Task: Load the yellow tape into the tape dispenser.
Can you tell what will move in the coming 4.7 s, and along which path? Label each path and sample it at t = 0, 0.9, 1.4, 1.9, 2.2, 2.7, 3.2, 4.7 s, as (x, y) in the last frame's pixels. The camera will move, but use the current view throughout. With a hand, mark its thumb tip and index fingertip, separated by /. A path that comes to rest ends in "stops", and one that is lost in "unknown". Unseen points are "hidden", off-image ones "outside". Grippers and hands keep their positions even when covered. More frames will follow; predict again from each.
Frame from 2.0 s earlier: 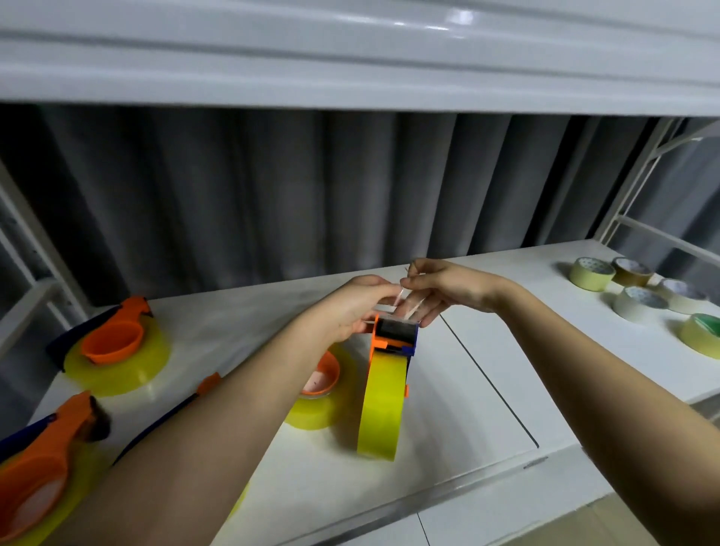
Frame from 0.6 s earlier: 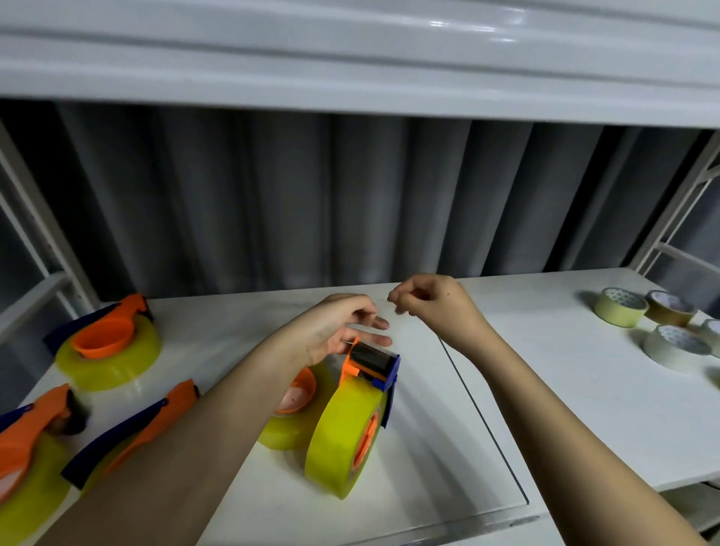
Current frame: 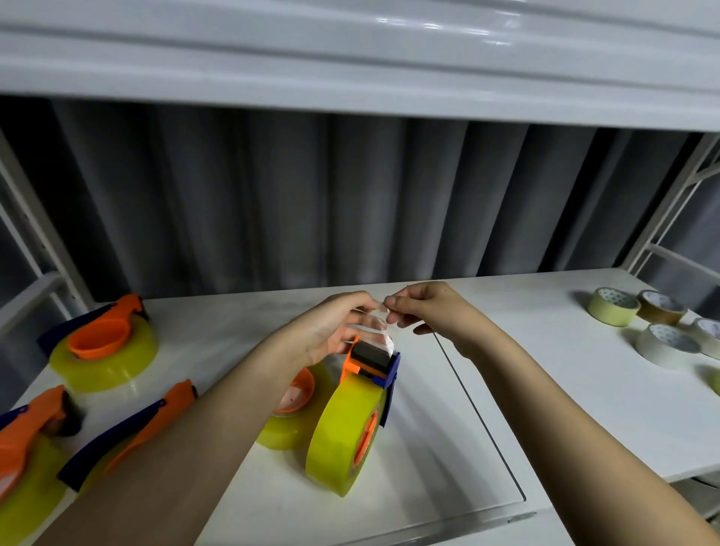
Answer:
left hand: (378, 305)/(386, 313) (379, 297)/(377, 302) (372, 303)/(373, 306) (372, 303)/(370, 308) (376, 299)/(373, 308) (373, 290)/(376, 305) (375, 302)/(373, 307) (377, 308)/(375, 310)
right hand: (385, 295)/(382, 307) (389, 291)/(384, 307) (404, 289)/(395, 291) (390, 302)/(394, 294) (389, 302)/(394, 305) (387, 309)/(388, 312) (384, 311)/(383, 317) (384, 299)/(381, 322)

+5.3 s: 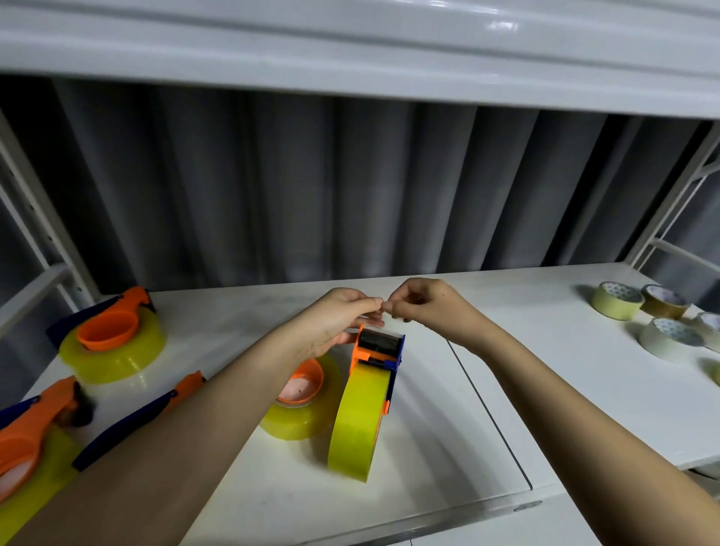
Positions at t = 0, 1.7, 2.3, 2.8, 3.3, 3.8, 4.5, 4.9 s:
orange and blue tape dispenser with yellow tape: (364, 405) (365, 401) (374, 383) (384, 369) (385, 355) (396, 357) (403, 326) (347, 282)
left hand: (383, 298)/(384, 307) (364, 374)/(378, 398) (362, 343)/(372, 354) (374, 322)/(384, 339) (378, 310)/(383, 327) (383, 314)/(393, 330) (400, 284)/(417, 303) (359, 260)/(351, 271)
right hand: (382, 301)/(387, 308) (376, 315)/(379, 332) (428, 293)/(383, 297) (450, 269)/(391, 295) (432, 260)/(393, 284) (448, 255)/(397, 290) (453, 273)/(440, 276) (352, 292)/(347, 292)

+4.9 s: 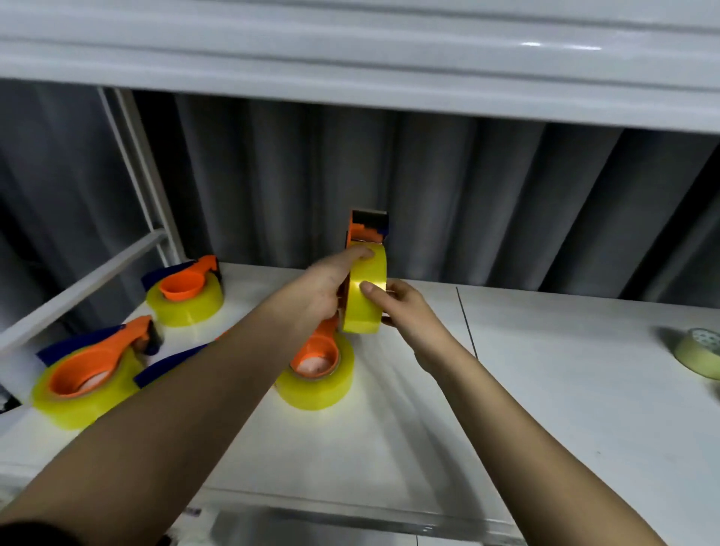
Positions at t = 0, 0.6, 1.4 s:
orange and blue tape dispenser with yellow tape: (364, 274) (264, 240) (253, 270)
left hand: (377, 255)/(374, 265) (270, 261)/(265, 245) (267, 264)/(272, 249)
right hand: (363, 283)/(364, 283) (274, 221)/(270, 233) (272, 268)/(283, 282)

